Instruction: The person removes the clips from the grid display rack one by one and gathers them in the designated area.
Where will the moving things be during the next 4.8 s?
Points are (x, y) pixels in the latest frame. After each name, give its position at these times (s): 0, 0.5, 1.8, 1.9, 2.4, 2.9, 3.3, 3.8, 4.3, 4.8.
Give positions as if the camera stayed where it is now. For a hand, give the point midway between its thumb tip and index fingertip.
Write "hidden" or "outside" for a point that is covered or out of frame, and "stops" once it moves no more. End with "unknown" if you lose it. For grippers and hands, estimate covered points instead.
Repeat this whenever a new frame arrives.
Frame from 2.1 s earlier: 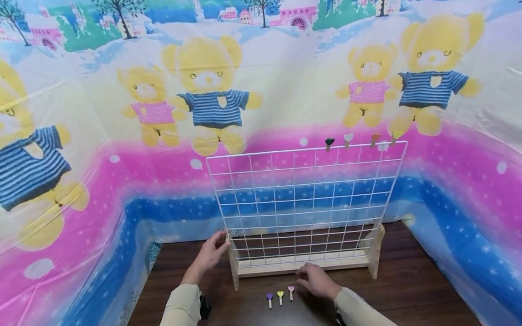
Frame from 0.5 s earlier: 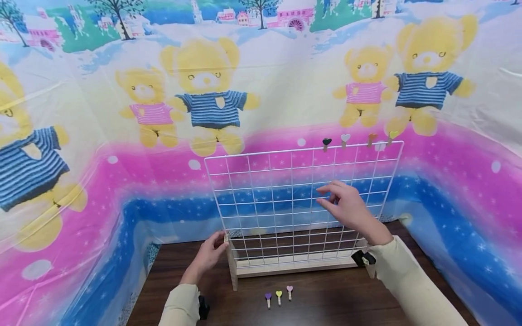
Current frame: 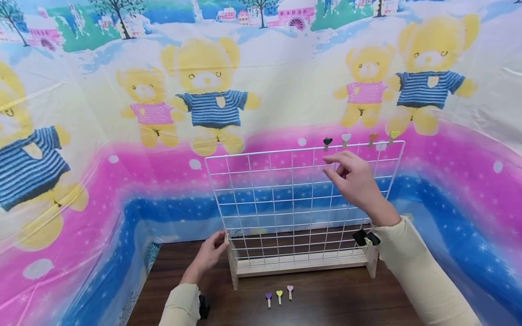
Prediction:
dark green heart clip: (327, 143) (327, 143) (326, 143) (325, 143) (323, 146) (325, 168) (326, 184) (324, 207) (316, 234) (308, 259)
right hand: (315, 166) (315, 143) (314, 141) (313, 142) (313, 143) (315, 167) (315, 184) (314, 205) (306, 231) (298, 253)

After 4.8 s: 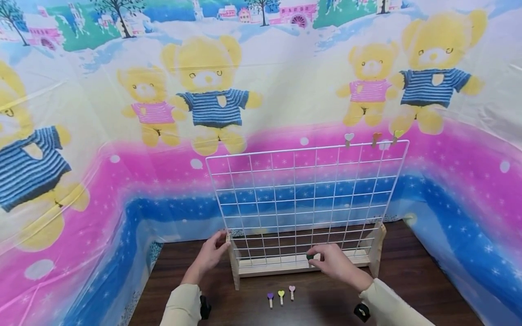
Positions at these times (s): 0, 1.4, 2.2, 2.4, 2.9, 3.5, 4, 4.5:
dark green heart clip: (310, 259) (302, 287) stops
right hand: (300, 253) (293, 280) (294, 280) (294, 279) (293, 280) (296, 274) (303, 260) (307, 249)

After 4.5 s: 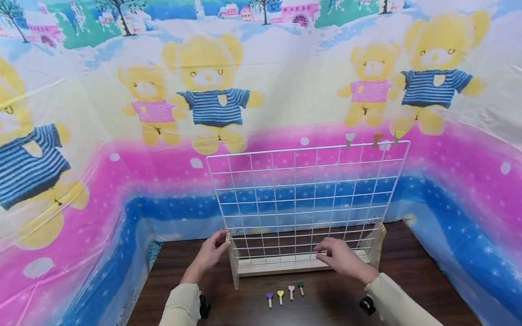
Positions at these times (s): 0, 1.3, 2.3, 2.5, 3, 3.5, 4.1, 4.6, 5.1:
white heart clip: (350, 139) (350, 139) (350, 139) (350, 139) (347, 138) (349, 140) (346, 148) (340, 182) (326, 220)
right hand: (307, 249) (328, 187) (338, 140) (338, 139) (335, 136) (336, 139) (335, 146) (327, 178) (315, 214)

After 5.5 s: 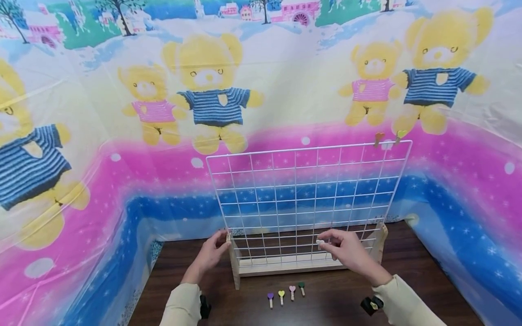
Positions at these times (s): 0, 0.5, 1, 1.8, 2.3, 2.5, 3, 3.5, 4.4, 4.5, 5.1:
white heart clip: (320, 244) (318, 264) (315, 276) (313, 288) stops
right hand: (310, 237) (307, 257) (306, 269) (304, 280) (302, 278) (302, 277) (303, 277) (307, 264) (325, 223) (327, 217) (346, 177)

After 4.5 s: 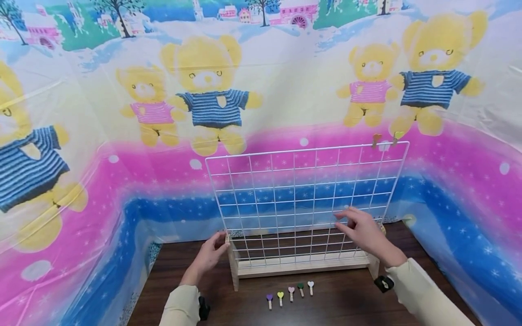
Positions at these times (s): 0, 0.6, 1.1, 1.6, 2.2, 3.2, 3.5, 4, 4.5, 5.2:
orange heart clip: (377, 139) (377, 139) (377, 139) (377, 139) (376, 140) (373, 141) (370, 141) (369, 140) (361, 160) (350, 202)
right hand: (325, 218) (345, 178) (357, 151) (365, 135) (361, 135) (360, 139) (359, 138) (358, 136) (351, 158) (339, 200)

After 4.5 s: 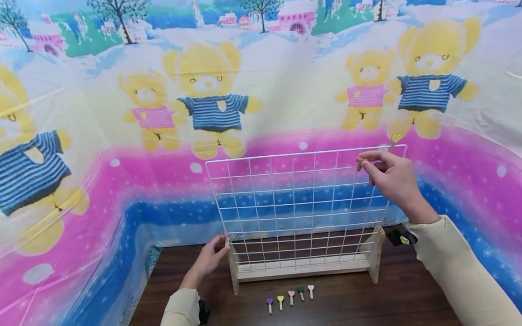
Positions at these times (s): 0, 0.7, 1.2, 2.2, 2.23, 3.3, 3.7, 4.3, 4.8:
orange heart clip: (360, 163) (350, 204) (338, 238) (330, 279) (330, 280) (325, 291) (325, 289) stops
right hand: (349, 161) (338, 202) (327, 232) (318, 270) (318, 271) (315, 282) (315, 281) (313, 278) (318, 270)

